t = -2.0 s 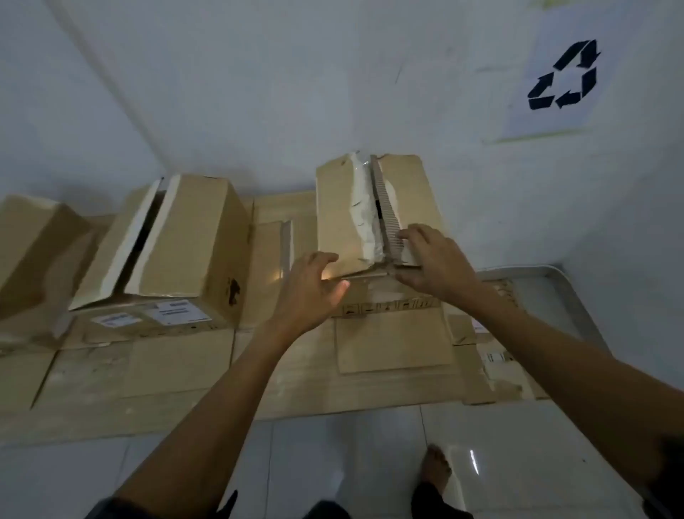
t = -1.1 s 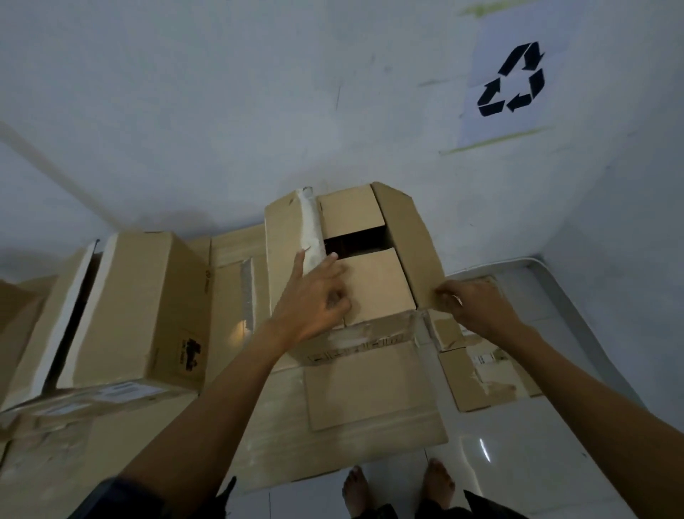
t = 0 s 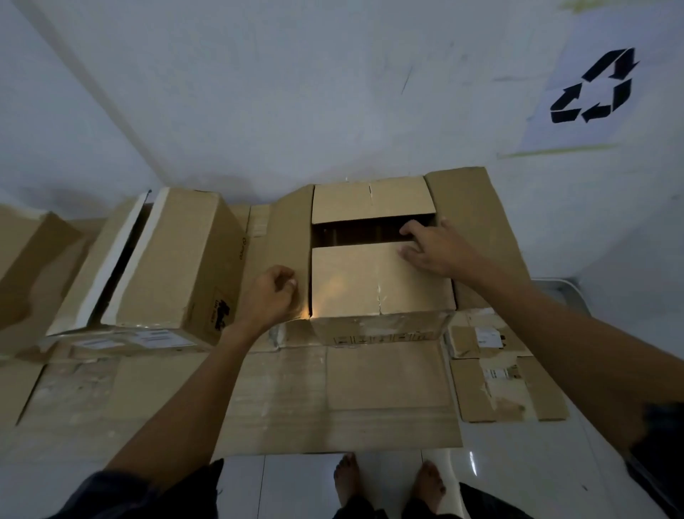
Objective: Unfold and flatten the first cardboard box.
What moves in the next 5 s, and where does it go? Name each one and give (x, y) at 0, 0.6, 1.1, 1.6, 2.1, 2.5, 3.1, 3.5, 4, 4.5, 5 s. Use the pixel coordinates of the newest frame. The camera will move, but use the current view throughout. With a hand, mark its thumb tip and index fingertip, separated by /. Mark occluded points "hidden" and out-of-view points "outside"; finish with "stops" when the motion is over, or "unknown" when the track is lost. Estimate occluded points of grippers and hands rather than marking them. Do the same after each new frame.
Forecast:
brown cardboard box with torn tape and white labels: (379, 262) (383, 281) (382, 288) (385, 279) (385, 268) (389, 212) (390, 296) (381, 325) (368, 369) (375, 362) (376, 356)
left hand: (293, 278)/(292, 270) (292, 293)/(298, 298) (326, 340)/(307, 366) (324, 330)/(321, 348) (329, 321)/(329, 342) (303, 275)/(307, 288) (231, 351)/(225, 361) (202, 366)/(205, 366) (214, 453)/(218, 440) (328, 376)/(294, 358) (357, 368)/(319, 338)
right hand: (400, 241)/(403, 227) (401, 383)/(420, 381) (399, 303)/(401, 299) (385, 232)/(374, 211) (394, 150)/(384, 117) (431, 79)/(430, 72) (559, 215)/(542, 210) (579, 290)/(560, 277) (532, 405)/(514, 389) (434, 385)/(415, 343) (395, 377)/(385, 337)

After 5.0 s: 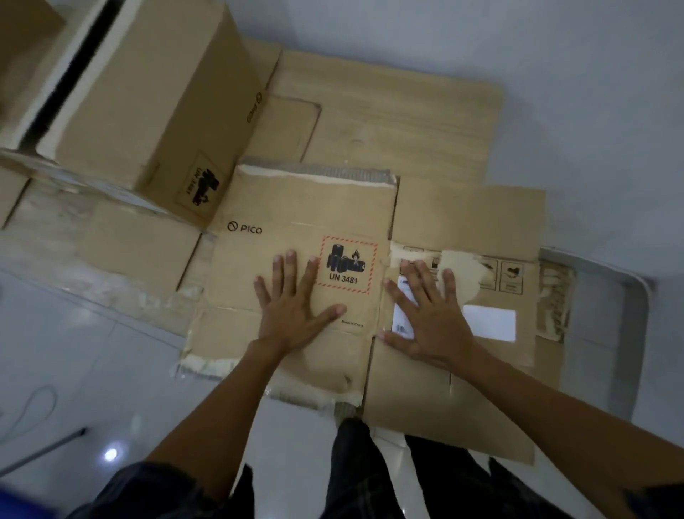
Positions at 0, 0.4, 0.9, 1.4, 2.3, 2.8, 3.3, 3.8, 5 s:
brown cardboard box with torn tape and white labels: (369, 300) (374, 297) (372, 295) (384, 311) (618, 455) (597, 393) (543, 335) (515, 346) (512, 335)
left hand: (341, 306)/(310, 254) (289, 266)/(269, 231) (271, 267)/(253, 246) (284, 275)/(235, 252) outside outside (591, 299)/(600, 272) (505, 348)/(503, 336) (485, 364)/(484, 350)
right hand: (380, 331)/(390, 281) (328, 296)/(341, 253) (428, 293)/(451, 272) (549, 382)/(544, 369) outside outside (522, 408)/(517, 400) (500, 387)/(496, 379) (488, 380)/(489, 373)

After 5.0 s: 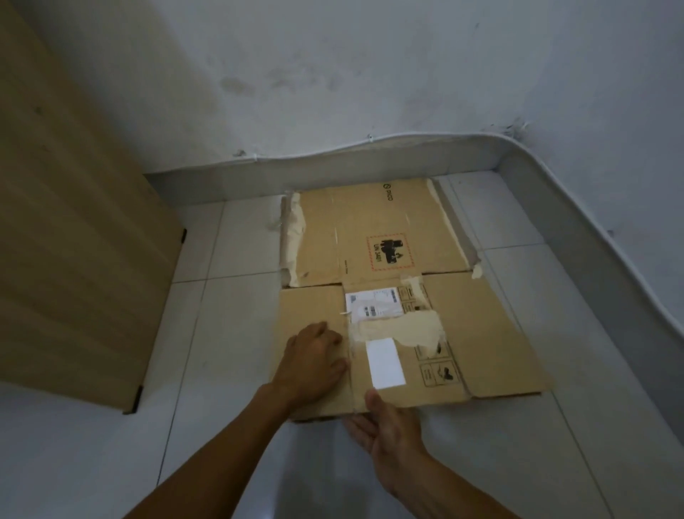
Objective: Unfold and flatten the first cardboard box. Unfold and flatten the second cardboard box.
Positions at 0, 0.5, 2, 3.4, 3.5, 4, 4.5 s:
brown cardboard box with torn tape and white labels: (390, 294) (391, 290) (356, 208) stops
left hand: (347, 356)/(339, 332) (366, 364)/(346, 333) (288, 159)/(273, 137) unknown
right hand: (363, 388)/(367, 377) (375, 384)/(364, 385) (389, 217)/(387, 177) unknown

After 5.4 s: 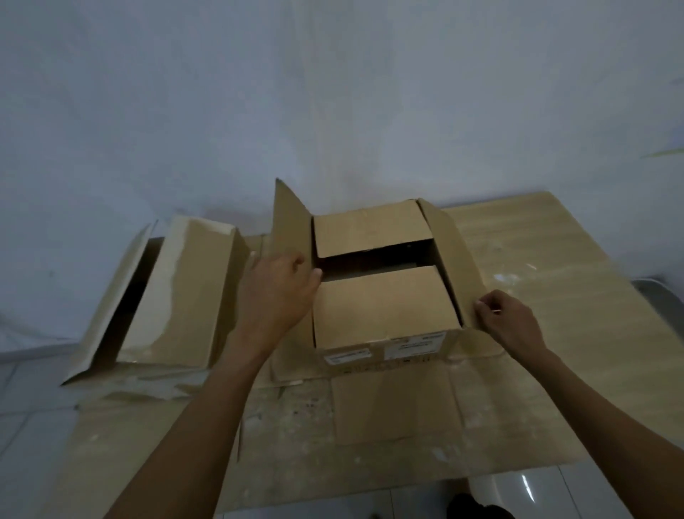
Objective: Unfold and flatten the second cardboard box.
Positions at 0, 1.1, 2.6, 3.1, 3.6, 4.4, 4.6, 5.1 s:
brown cardboard box with white-edged flaps: (379, 278) (390, 273) (488, 146) (538, 337) (543, 371) (505, 337) (499, 329) (501, 329)
left hand: (316, 265)/(302, 257) (366, 269)/(347, 281) (386, 228)/(363, 229) (453, 402)/(435, 390) (426, 471)/(408, 460) (464, 355)/(427, 330) stops
right hand: (476, 303)/(480, 309) (423, 224)/(415, 208) outside outside outside/(664, 403) (517, 367)/(497, 332) stops

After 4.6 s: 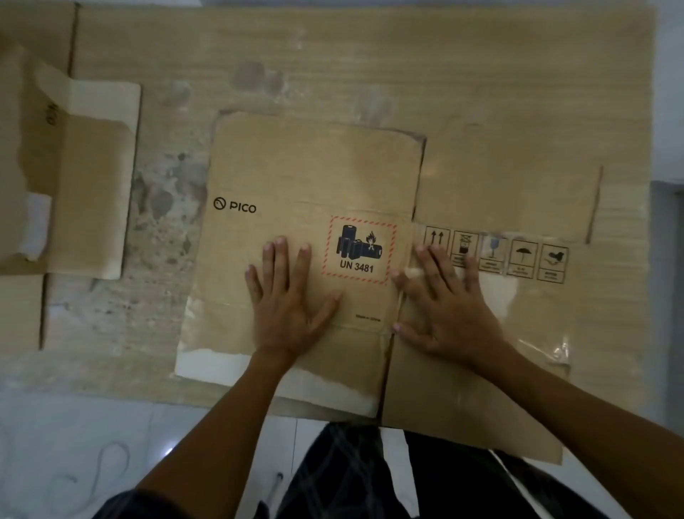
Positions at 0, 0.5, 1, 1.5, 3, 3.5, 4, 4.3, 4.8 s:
brown cardboard box with white-edged flaps: (385, 278) (386, 279) (387, 293) (392, 301) outside outside (649, 269) (593, 288) (597, 292)
left hand: (335, 291)/(300, 245) (332, 291)/(301, 245) (275, 292)/(242, 252) (273, 277)/(196, 248) outside outside unknown
right hand: (397, 320)/(399, 265) (397, 321)/(402, 263) (454, 344)/(471, 300) (528, 331)/(591, 320) outside outside (632, 330)/(624, 319) (584, 327)/(580, 320) (591, 325)/(594, 314)

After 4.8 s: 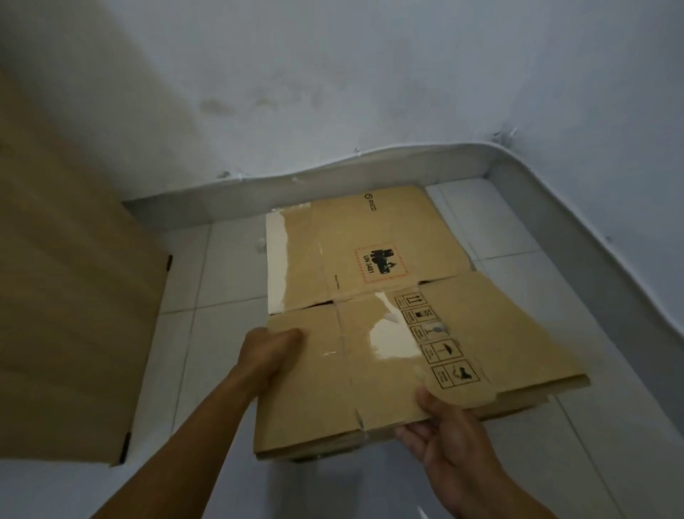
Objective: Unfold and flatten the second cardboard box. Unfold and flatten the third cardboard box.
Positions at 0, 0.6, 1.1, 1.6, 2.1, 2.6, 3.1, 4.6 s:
brown cardboard box with white-edged flaps: (390, 305) (391, 309) (385, 310) (385, 308) (381, 302) (349, 216) (349, 216) hidden
left hand: (305, 329)/(288, 338) (295, 341)/(283, 330) (298, 348)/(273, 338) (301, 348)/(271, 328) (354, 366)/(317, 327) (316, 259)/(297, 233) unknown
right hand: (409, 389)/(417, 364) (406, 397)/(407, 379) (408, 407)/(403, 443) (392, 419)/(407, 369) (395, 417)/(405, 379) (340, 300)/(346, 257) unknown

